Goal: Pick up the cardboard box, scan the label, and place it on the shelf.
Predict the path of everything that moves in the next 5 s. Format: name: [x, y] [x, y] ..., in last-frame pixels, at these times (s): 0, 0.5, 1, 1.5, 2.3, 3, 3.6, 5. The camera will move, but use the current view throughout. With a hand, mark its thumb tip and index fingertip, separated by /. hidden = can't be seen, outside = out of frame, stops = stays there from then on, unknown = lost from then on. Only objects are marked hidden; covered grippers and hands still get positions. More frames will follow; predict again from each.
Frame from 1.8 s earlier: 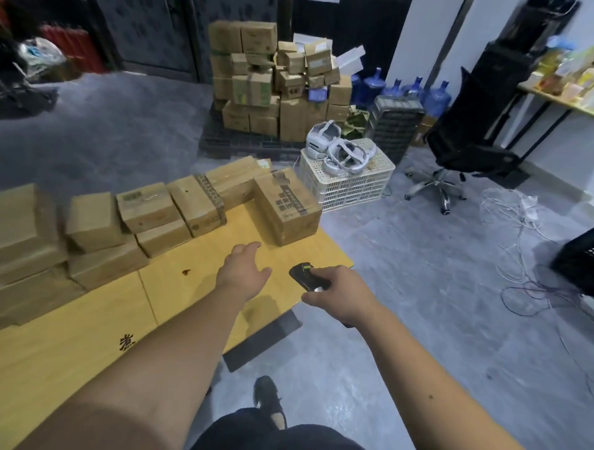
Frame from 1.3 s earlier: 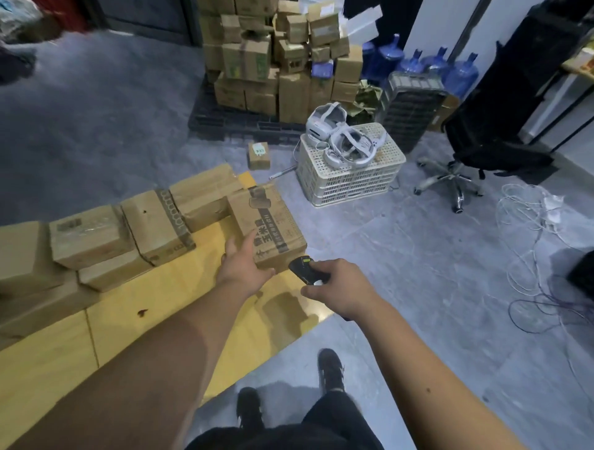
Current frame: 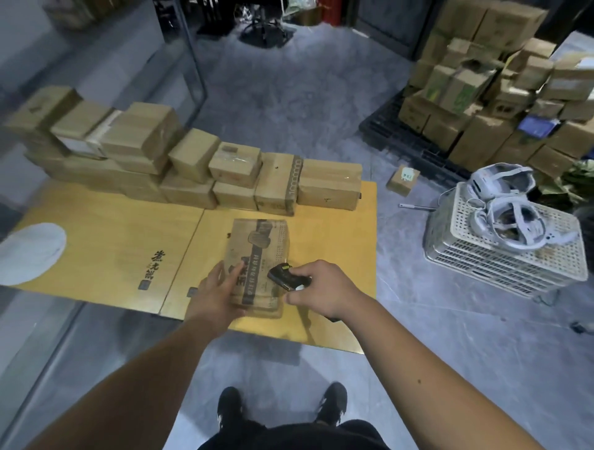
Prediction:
black handheld barcode scanner: [287, 277] [231, 275] [204, 272] [167, 260] [158, 266] [164, 288] [167, 271] [158, 288]
cardboard box with 7786 label: [257, 265] [216, 253] [186, 251] [162, 256] [189, 254] [207, 266] [195, 233] [190, 237]
left hand: [246, 308]/[238, 257] [202, 305]/[179, 243] [139, 267]/[147, 254] [118, 269]/[114, 235] [153, 264]/[149, 251] [162, 279]/[191, 233] [176, 261]/[171, 231] [177, 280]/[170, 229]
right hand: [284, 294]/[287, 266] [219, 289]/[239, 266] [194, 286]/[210, 263] [151, 275]/[176, 255] [140, 280]/[164, 269] [152, 304]/[161, 296] [148, 279]/[172, 272] [149, 295]/[174, 309]

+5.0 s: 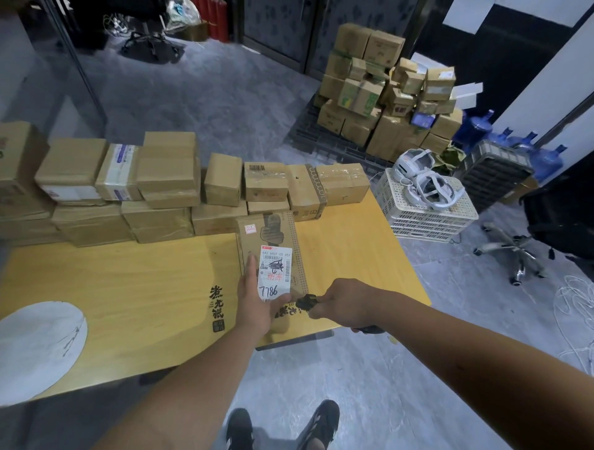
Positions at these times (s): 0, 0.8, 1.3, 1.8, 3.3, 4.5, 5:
black handheld barcode scanner: [308, 302] [304, 313] [289, 306] [222, 386] hidden hidden hidden
cardboard box with 7786 label: [270, 257] [270, 260] [254, 262] outside hidden hidden hidden
left hand: [298, 295]/[254, 254] [290, 298]/[248, 253] [270, 302]/[214, 262] [177, 417]/outside unknown
right hand: [310, 309]/[331, 315] [305, 323]/[324, 325] [299, 319]/[305, 310] [243, 404]/[242, 362] unknown

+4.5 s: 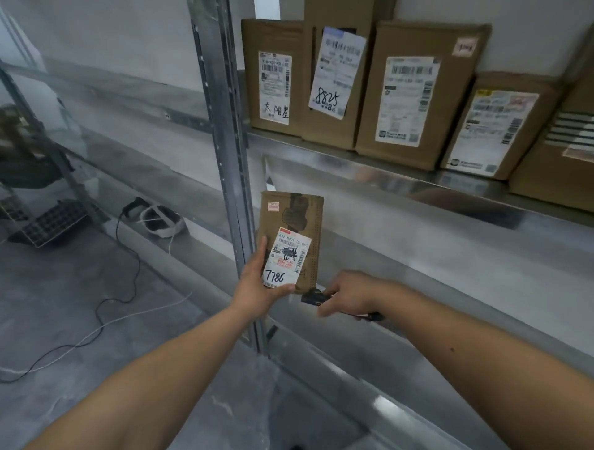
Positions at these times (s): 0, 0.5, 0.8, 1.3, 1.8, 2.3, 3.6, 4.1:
black handheld barcode scanner: [315, 298] [295, 261] [286, 264] [282, 273] [280, 268] [285, 263] [396, 440] outside
cardboard box with 7786 label: [291, 241] [276, 207] [264, 207] [266, 210] [272, 207] [270, 201] [284, 220] hidden
left hand: [298, 287]/[265, 231] [287, 257]/[270, 215] [280, 257]/[272, 216] [281, 253]/[272, 215] [303, 247]/[267, 222] [299, 242]/[261, 220] [420, 418]/[449, 382] outside
right hand: [315, 309]/[324, 306] [293, 270]/[307, 272] [279, 270]/[292, 274] [274, 277]/[290, 278] [275, 274]/[286, 278] [281, 268]/[294, 270] outside outside

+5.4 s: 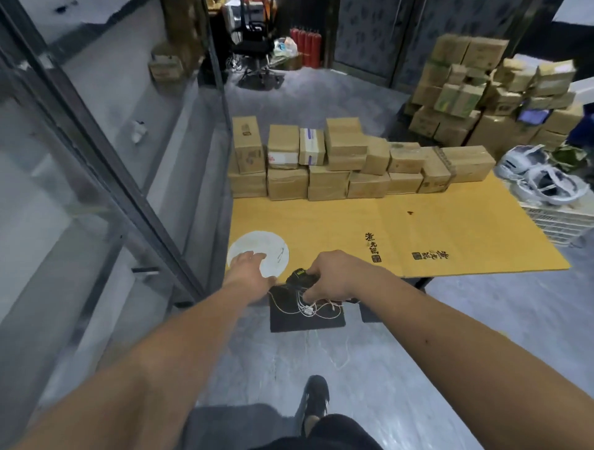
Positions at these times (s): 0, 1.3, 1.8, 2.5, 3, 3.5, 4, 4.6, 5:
black handheld barcode scanner: [301, 279] [269, 164] [272, 168] [295, 217] [314, 249] [306, 246] [308, 247] [293, 242] [291, 243]
narrow cardboard box with white label: [247, 143] [246, 128] [244, 134] [262, 210] [285, 237] [276, 238] [279, 240] [257, 242] [262, 240]
left hand: [274, 275]/[262, 251] [267, 142]/[243, 127] [262, 151]/[240, 133] [286, 232]/[262, 208] [306, 263]/[272, 236] [280, 253]/[253, 240] [264, 253]/[259, 239] [237, 249]/[243, 250] [261, 260]/[228, 231]
right hand: [303, 298]/[320, 292] [263, 166]/[276, 161] [267, 172]/[278, 166] [294, 224]/[298, 221] [312, 257]/[317, 250] [304, 253]/[308, 242] [308, 255]/[311, 246] [292, 250]/[294, 246] [289, 251]/[292, 242]

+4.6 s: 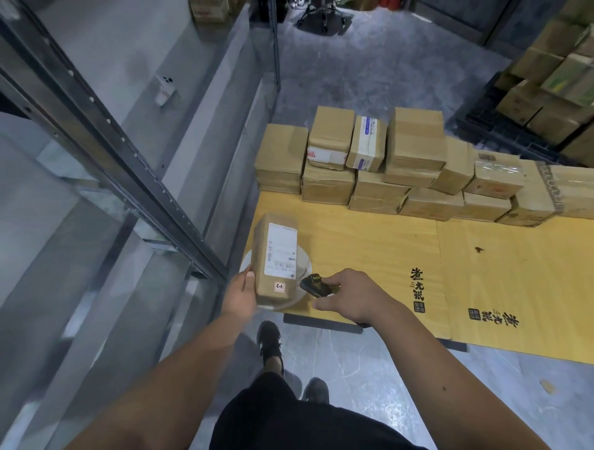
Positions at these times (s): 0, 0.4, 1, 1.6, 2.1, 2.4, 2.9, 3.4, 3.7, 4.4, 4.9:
black handheld barcode scanner: [316, 286] [313, 286] [331, 285] [336, 282] [358, 279] [367, 277] [367, 306] [363, 311] [310, 304] outside hidden
narrow cardboard box with white label: [276, 260] [280, 261] [312, 245] [323, 251] [337, 249] [340, 246] [338, 256] [329, 253] [274, 257] outside hidden
left hand: [249, 271]/[257, 268] [275, 289]/[242, 247] [312, 262]/[285, 224] [308, 264]/[294, 247] [351, 287]/[321, 240] [354, 285]/[335, 241] [351, 295]/[324, 244] [350, 290]/[309, 243] [298, 299]/[255, 253] outside unknown
right hand: [313, 301]/[317, 288] [308, 302]/[315, 281] [329, 299]/[333, 281] [332, 293]/[336, 281] [352, 288]/[359, 286] [363, 285]/[367, 286] [368, 315]/[386, 331] [364, 324]/[369, 324] [312, 320]/[321, 316] outside unknown

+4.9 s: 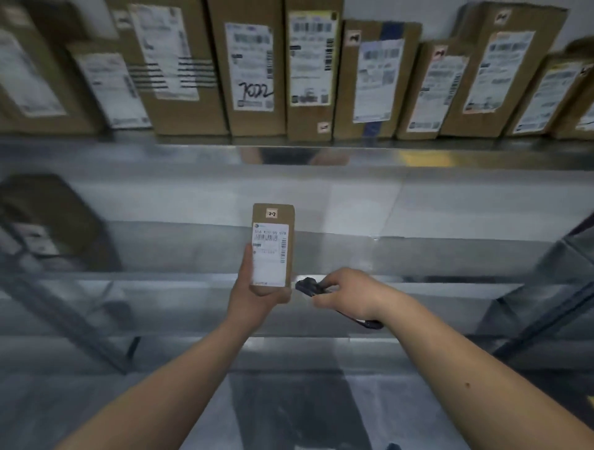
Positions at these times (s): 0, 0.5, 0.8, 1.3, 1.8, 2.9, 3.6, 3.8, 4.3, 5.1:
black handheld barcode scanner: [310, 288] [185, 293] [135, 270] [95, 251] [81, 264] [108, 255] [117, 260] [163, 283] [381, 388] outside
narrow cardboard box with white label: [272, 249] [128, 260] [83, 239] [49, 222] [48, 230] [66, 211] [65, 211] [65, 211] hidden hidden
left hand: [289, 296]/[262, 244] [168, 301]/[116, 263] [124, 280]/[73, 249] [92, 262]/[53, 225] [84, 269]/[54, 236] [105, 232]/[60, 234] [140, 268]/[145, 262] [189, 279]/[199, 265] [380, 353]/[401, 333] outside
right hand: [312, 301]/[317, 297] [184, 303]/[198, 294] [136, 278]/[152, 275] [89, 258]/[112, 254] [69, 271]/[96, 263] [99, 261]/[120, 254] [103, 267]/[129, 264] [149, 289]/[176, 287] [367, 401]/[381, 415] outside

